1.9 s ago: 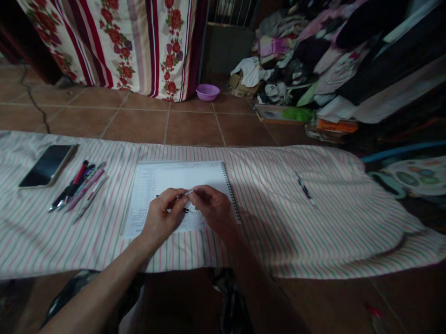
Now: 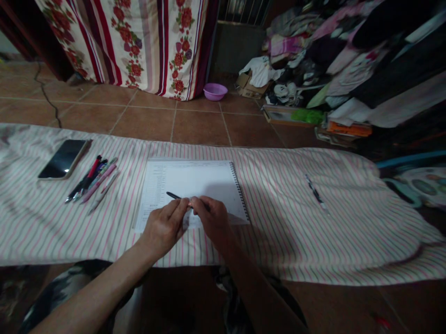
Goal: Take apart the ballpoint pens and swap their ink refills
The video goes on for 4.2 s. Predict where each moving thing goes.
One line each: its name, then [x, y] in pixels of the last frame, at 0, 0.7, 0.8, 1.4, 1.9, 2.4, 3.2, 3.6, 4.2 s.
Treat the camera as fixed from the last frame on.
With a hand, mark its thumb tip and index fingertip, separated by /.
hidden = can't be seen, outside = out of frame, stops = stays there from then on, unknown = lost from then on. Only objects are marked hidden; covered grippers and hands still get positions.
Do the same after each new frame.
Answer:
dark pen section with refill: [192, 203] [190, 198] [190, 198] [192, 202] [189, 206] [187, 211] stops
left hand: [182, 215]/[192, 199] [189, 203]/[192, 209] [189, 202]/[192, 204] [187, 209]/[192, 205] [184, 208]/[185, 209] [180, 217]/[179, 226] [174, 214]/[179, 213] stops
right hand: [192, 198]/[194, 213] [191, 198]/[188, 198] [191, 198]/[188, 198] [192, 203]/[193, 206] [189, 205]/[193, 210] [184, 211]/[189, 217] stops

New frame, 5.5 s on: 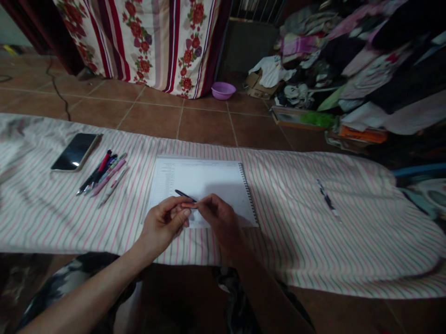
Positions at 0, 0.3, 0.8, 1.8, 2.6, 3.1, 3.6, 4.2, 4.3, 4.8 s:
dark pen section with refill: [199, 205] [198, 205] [200, 205] [201, 207] [201, 207] [198, 206] [203, 203] [203, 198] [203, 198] [209, 201]
left hand: [191, 211]/[192, 203] [191, 209]/[193, 200] [193, 210]/[198, 204] [196, 206]/[191, 197] [196, 205]/[193, 200] [190, 199]/[190, 198] [197, 204]/[197, 197] [197, 204]/[194, 197] [198, 204]/[194, 196] [200, 208]/[202, 201]
right hand: [198, 204]/[199, 210] [196, 204]/[197, 210] [197, 209]/[193, 206] [194, 212]/[196, 211] [196, 214]/[197, 215] [194, 213]/[196, 211] [202, 207]/[200, 204] [203, 205]/[201, 198] [203, 204]/[202, 199] [206, 204]/[205, 202]

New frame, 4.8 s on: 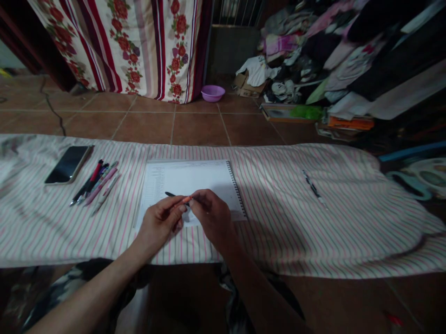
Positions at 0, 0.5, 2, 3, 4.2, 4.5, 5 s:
black pen barrel: [173, 196] [173, 196] [173, 196] [173, 196] [185, 204] stops
dark pen section with refill: [194, 199] [189, 217] [190, 219] [191, 210] [213, 200] [207, 206] [205, 208]
left hand: [185, 206]/[189, 199] [178, 218]/[183, 221] [179, 215]/[173, 232] [181, 210]/[179, 225] [182, 204]/[187, 199] stops
right hand: [191, 202]/[190, 200] [183, 219]/[188, 223] [188, 218]/[188, 229] [187, 211]/[183, 212] [207, 201]/[205, 198] [203, 209]/[201, 205] [200, 210]/[199, 208]

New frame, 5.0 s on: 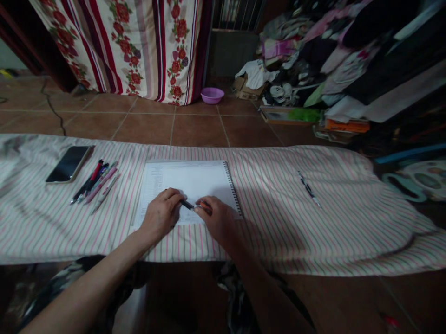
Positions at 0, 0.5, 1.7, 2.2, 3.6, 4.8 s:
black pen barrel: [184, 202] [183, 198] [178, 182] [173, 180] [166, 179] [189, 180]
dark pen section with refill: [203, 207] [201, 205] [194, 197] [190, 199] [187, 194] [204, 187]
left hand: [179, 203]/[186, 200] [180, 200]/[187, 196] [183, 188]/[183, 188] [186, 187]/[184, 190] [178, 185]/[178, 188] unknown
right hand: [198, 208]/[197, 206] [197, 206]/[193, 204] [189, 198]/[188, 194] [187, 198]/[190, 200] [182, 191]/[179, 187] [204, 186]/[202, 181]

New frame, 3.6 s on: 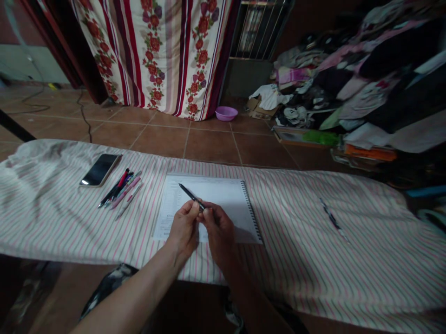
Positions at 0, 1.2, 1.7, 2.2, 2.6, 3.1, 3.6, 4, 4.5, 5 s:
black pen barrel: [191, 195] [213, 199] [215, 205] [212, 206] [198, 213] [185, 204] stops
dark pen section with refill: [208, 212] [228, 207] [230, 214] [232, 214] [220, 220] [210, 211] [209, 212] [210, 212] stops
right hand: [205, 209]/[201, 204] [228, 207]/[226, 201] [227, 212]/[224, 207] [236, 214]/[228, 208] [226, 218]/[219, 212] [206, 214]/[204, 209] [205, 212]/[204, 209] [205, 211]/[204, 212] [207, 211]/[206, 213] [209, 210]/[208, 215]

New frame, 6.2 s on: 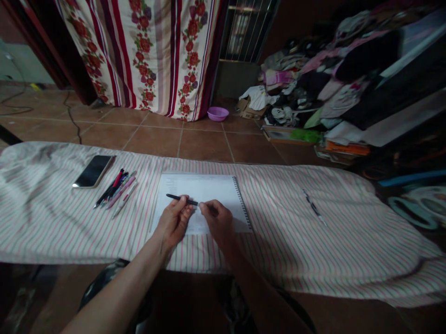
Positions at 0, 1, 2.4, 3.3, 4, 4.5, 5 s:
dark pen section with refill: [208, 207] [206, 210] [199, 217] [196, 218] [193, 219] stops
left hand: [186, 199]/[186, 197] [187, 198]/[185, 200] [190, 202]/[190, 208] stops
right hand: [202, 204]/[202, 210] [199, 209]/[197, 211] [195, 216]/[191, 219] [197, 219]/[192, 222] [194, 221]/[190, 224] [194, 220]/[191, 223] [197, 219]/[194, 222]

